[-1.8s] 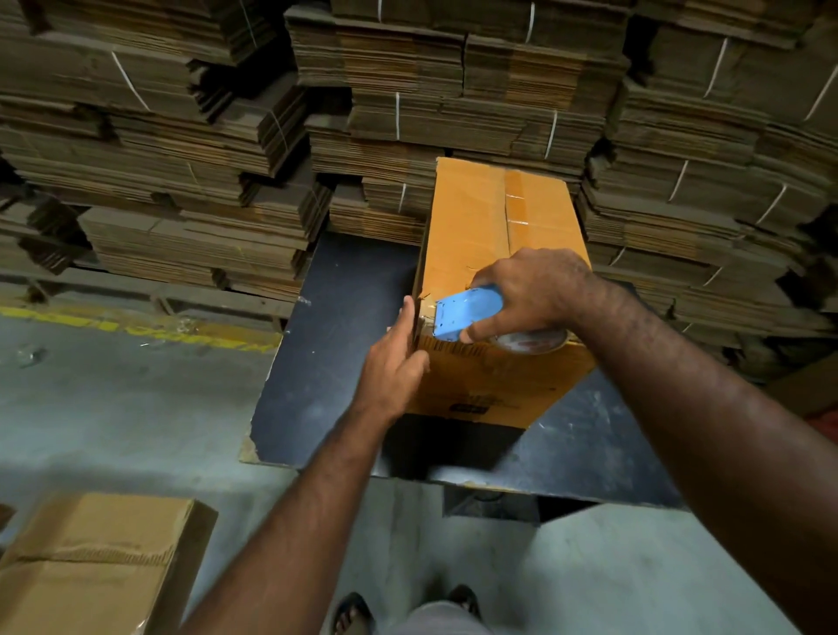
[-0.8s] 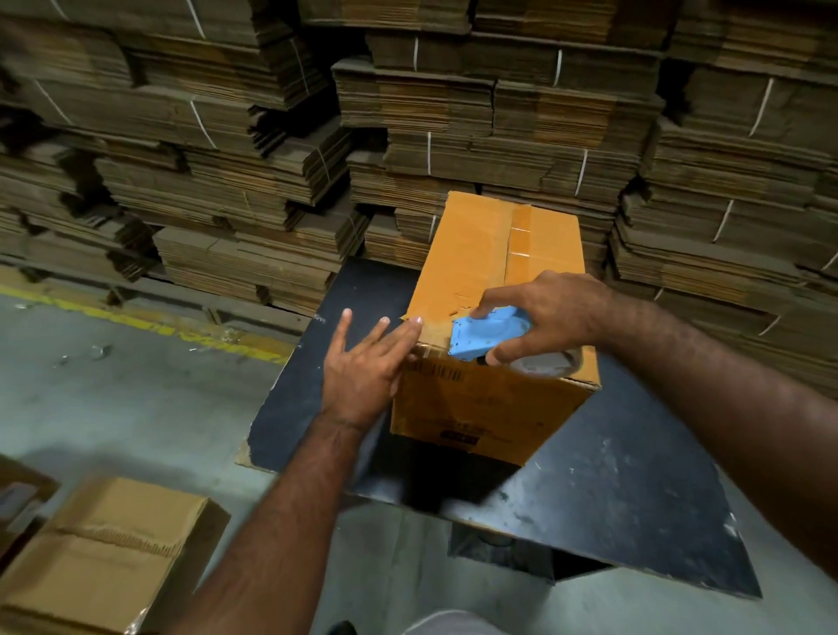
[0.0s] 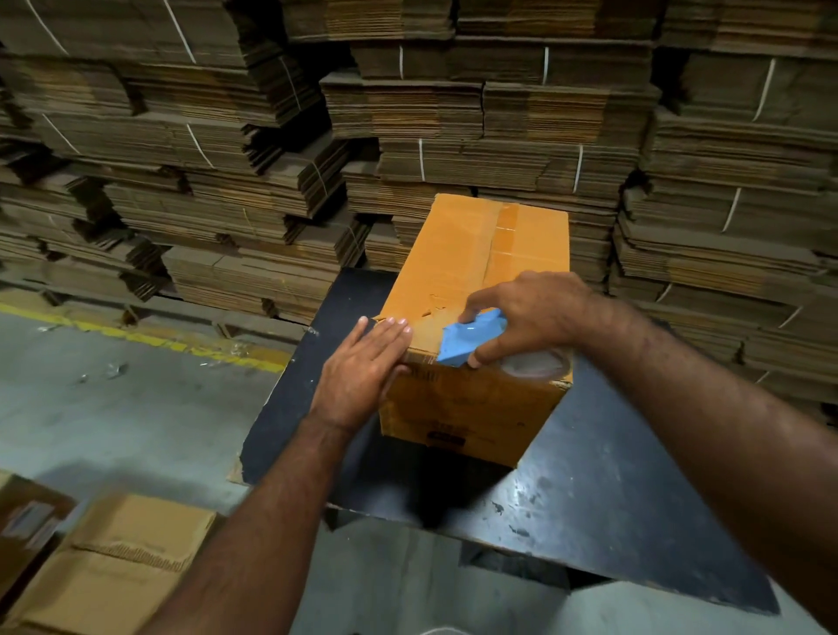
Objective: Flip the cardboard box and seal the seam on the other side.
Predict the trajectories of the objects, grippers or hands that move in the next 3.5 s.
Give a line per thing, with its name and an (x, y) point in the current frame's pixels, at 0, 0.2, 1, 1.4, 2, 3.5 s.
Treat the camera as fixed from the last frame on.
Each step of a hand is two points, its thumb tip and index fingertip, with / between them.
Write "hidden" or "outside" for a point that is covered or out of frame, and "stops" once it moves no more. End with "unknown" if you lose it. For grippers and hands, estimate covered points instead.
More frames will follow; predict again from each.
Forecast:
blue tape dispenser: (495, 344) (502, 349) (549, 358) (547, 362) (581, 373) (657, 412)
left hand: (403, 365)/(404, 325) (405, 367)/(408, 325) (433, 384)/(445, 332) (470, 390)/(477, 340) (480, 385)/(485, 332) (543, 424)/(562, 362)
right hand: (467, 360)/(464, 316) (473, 366)/(471, 324) (519, 374)/(514, 329) (516, 380)/(513, 334) (553, 387)/(544, 342) (639, 426)/(625, 370)

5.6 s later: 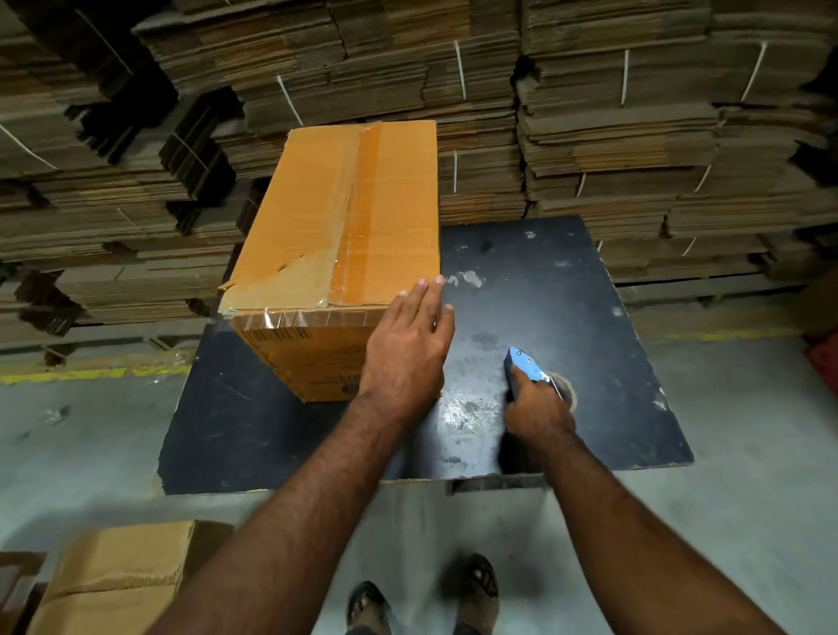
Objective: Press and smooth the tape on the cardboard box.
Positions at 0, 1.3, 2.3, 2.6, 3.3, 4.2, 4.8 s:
left hand: (426, 347)/(447, 293) (209, 324)/(212, 327) (160, 281)/(195, 252) (241, 309)/(242, 269) (258, 317)/(258, 274) (272, 336)/(285, 292) (298, 316)/(303, 282)
right hand: (514, 401)/(512, 369) (218, 309)/(235, 288) (232, 306)/(250, 270) (257, 317)/(271, 280) (269, 307)/(288, 278) (314, 319)/(314, 288) (317, 312)/(333, 274)

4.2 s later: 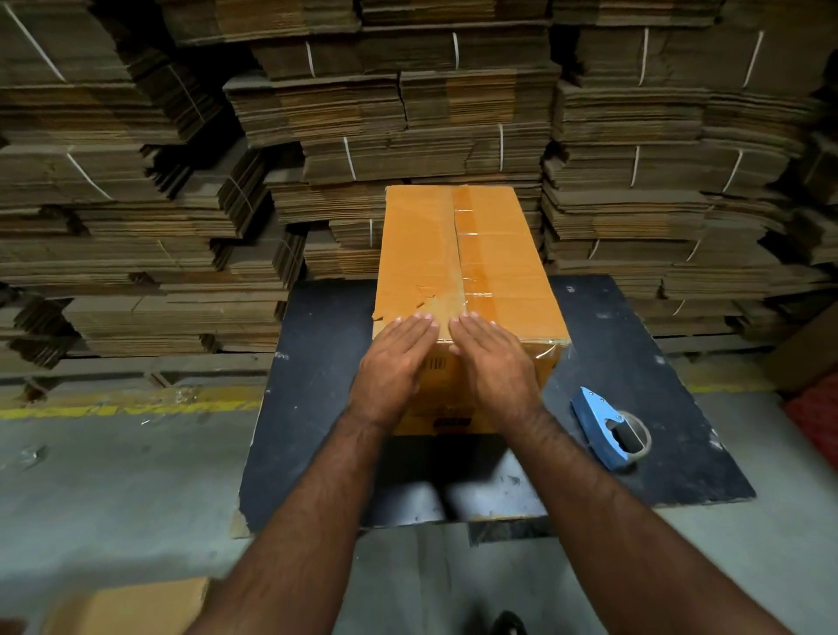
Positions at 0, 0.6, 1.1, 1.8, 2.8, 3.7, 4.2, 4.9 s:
left hand: (408, 367)/(430, 327) (448, 349)/(452, 318) (470, 340)/(463, 315) (476, 367)/(501, 313) (522, 339)/(507, 308) (542, 341)/(532, 311) (521, 360)/(556, 315) (521, 352)/(556, 318)
right hand: (457, 353)/(457, 325) (470, 346)/(477, 313) (489, 340)/(495, 310) (517, 341)/(514, 315) (543, 337)/(539, 306) (559, 326)/(570, 303) (563, 373)/(582, 326) (563, 354)/(566, 331)

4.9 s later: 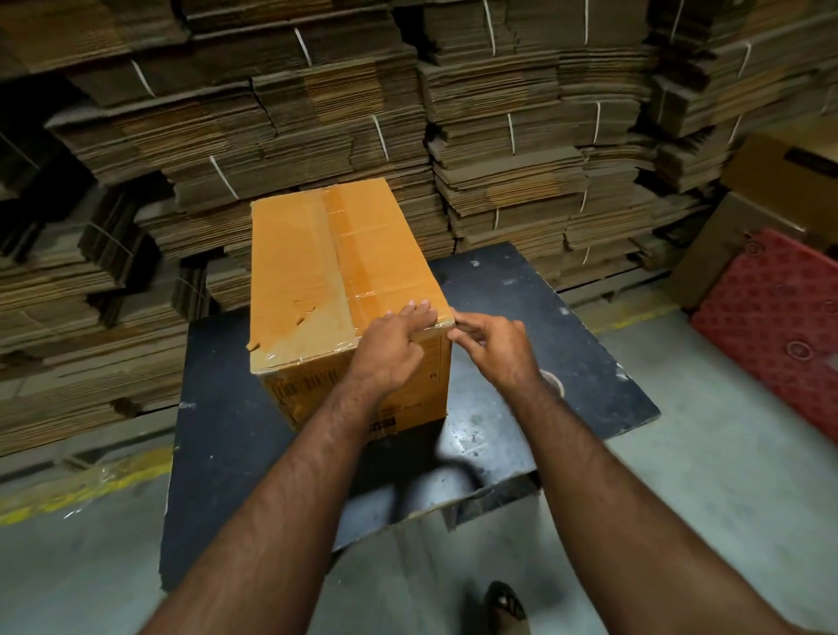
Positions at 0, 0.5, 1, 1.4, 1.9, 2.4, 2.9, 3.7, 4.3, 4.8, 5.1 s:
orange cardboard box: (347, 308) (347, 308) (347, 308) (347, 308) (347, 308) (347, 308) (347, 308) (349, 304) (353, 342) (349, 329) (368, 303)
left hand: (405, 343)/(432, 301) (406, 339)/(432, 300) (406, 340)/(432, 300) (411, 340)/(425, 296) (410, 339)/(429, 294) (416, 295)/(393, 277) (410, 296)/(393, 280) (289, 312)/(265, 304) (258, 327)/(237, 328) (297, 244)/(252, 266) (334, 232)/(308, 228)
right hand: (448, 334)/(448, 311) (433, 366)/(463, 316) (442, 359)/(446, 318) (449, 314)/(451, 303) (445, 287)/(433, 304) (442, 290)/(435, 297) (440, 276)/(434, 283) (403, 275)/(426, 250) (409, 295)/(428, 283) (392, 293)/(421, 291) (370, 277)/(391, 292)

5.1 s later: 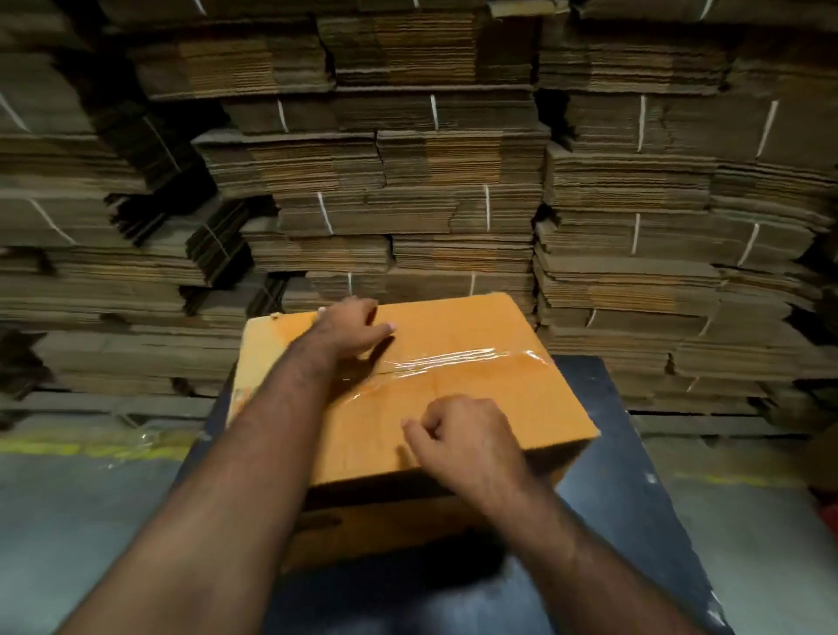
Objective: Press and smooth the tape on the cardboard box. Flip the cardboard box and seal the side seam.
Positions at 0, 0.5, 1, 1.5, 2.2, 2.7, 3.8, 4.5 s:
orange cardboard box: (406, 412) (393, 408) (376, 398) (417, 423) (404, 495) (413, 463) stops
blue tape dispenser: (572, 575) (572, 575) (572, 575) (572, 575) (572, 575) (569, 591) (532, 623) (408, 604)
left hand: (394, 325)/(370, 308) (409, 456)/(373, 408) (363, 383)/(295, 372) (356, 374)/(347, 358) outside/(362, 515) (409, 591)/(381, 480) (432, 536)/(478, 587) (312, 565)/(321, 584)
right hand: (404, 420)/(426, 442) (357, 315)/(386, 303) (408, 303)/(431, 298) (489, 417)/(524, 386) (481, 633)/(530, 536) (588, 624)/(583, 603) outside/(556, 616) outside/(395, 590)

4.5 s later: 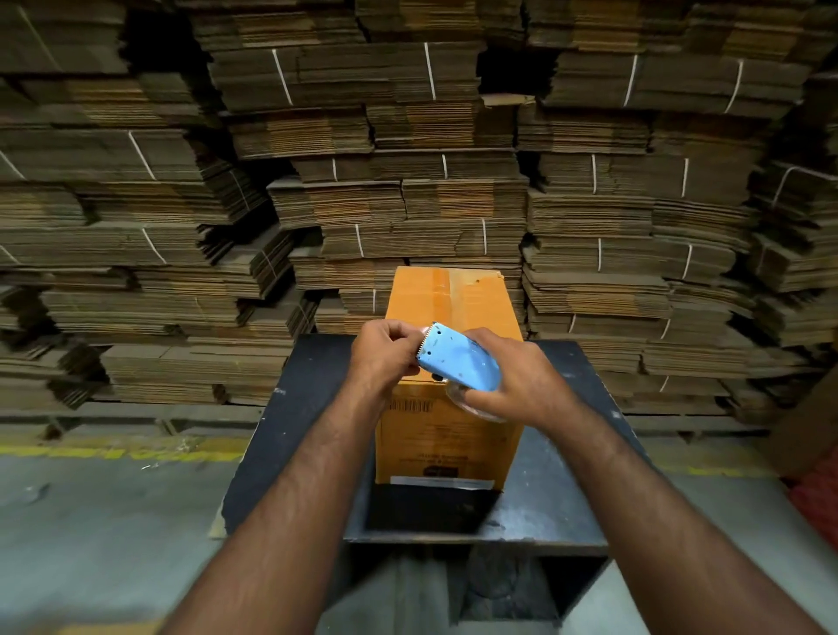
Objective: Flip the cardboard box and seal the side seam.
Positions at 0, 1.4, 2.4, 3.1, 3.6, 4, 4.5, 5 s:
blue tape dispenser: (463, 365) (431, 366) (421, 371) (421, 368) (450, 363) (459, 364) (488, 361) (483, 365)
left hand: (423, 331)/(427, 342) (357, 362)/(357, 377) (377, 396)/(369, 370) (384, 401)/(379, 353) (387, 397)/(375, 360) (410, 402)/(401, 361) (402, 402)/(400, 365) (436, 407)/(435, 366)
right hand: (451, 390)/(461, 335) (418, 381)/(420, 340) (408, 389)/(413, 352) (409, 386)/(400, 342) (437, 374)/(425, 347) (445, 375)/(435, 352) (475, 375)/(462, 349) (469, 373)/(460, 350)

